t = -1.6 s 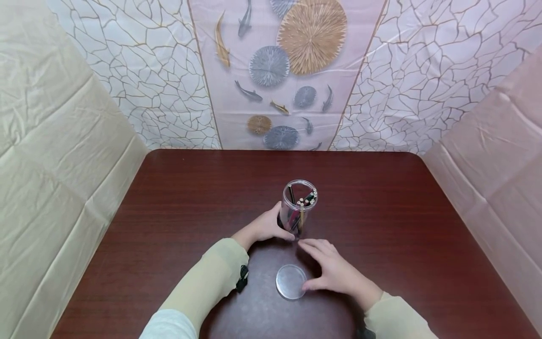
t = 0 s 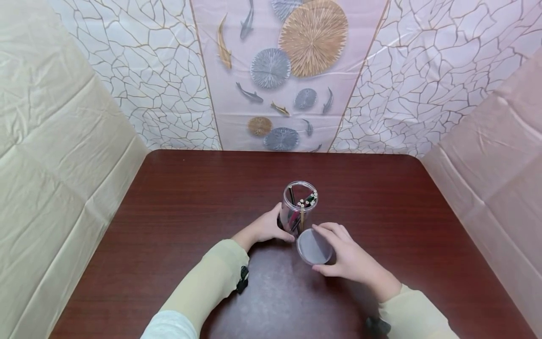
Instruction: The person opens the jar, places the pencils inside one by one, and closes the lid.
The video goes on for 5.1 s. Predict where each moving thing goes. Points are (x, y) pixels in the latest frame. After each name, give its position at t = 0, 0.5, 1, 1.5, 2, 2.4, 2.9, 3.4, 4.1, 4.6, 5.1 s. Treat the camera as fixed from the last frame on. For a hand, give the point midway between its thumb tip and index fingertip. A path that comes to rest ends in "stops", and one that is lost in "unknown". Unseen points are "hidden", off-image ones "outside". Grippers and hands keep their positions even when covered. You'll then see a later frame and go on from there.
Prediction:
clear round plastic lid: (314, 248) (332, 221) (333, 207) (314, 196) (302, 195) stops
right hand: (317, 245) (334, 220) (334, 205) (317, 195) (306, 194) (304, 195) (300, 196) (300, 195) (301, 192) (303, 188) (308, 190)

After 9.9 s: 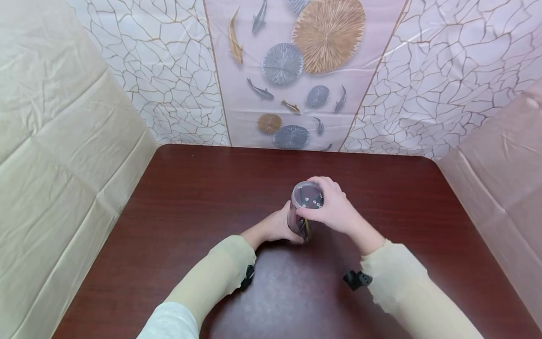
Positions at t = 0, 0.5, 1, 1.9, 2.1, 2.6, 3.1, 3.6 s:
right hand: (307, 195) (309, 195) (303, 190) (308, 199) (306, 197) (307, 194) (314, 198) (310, 215)

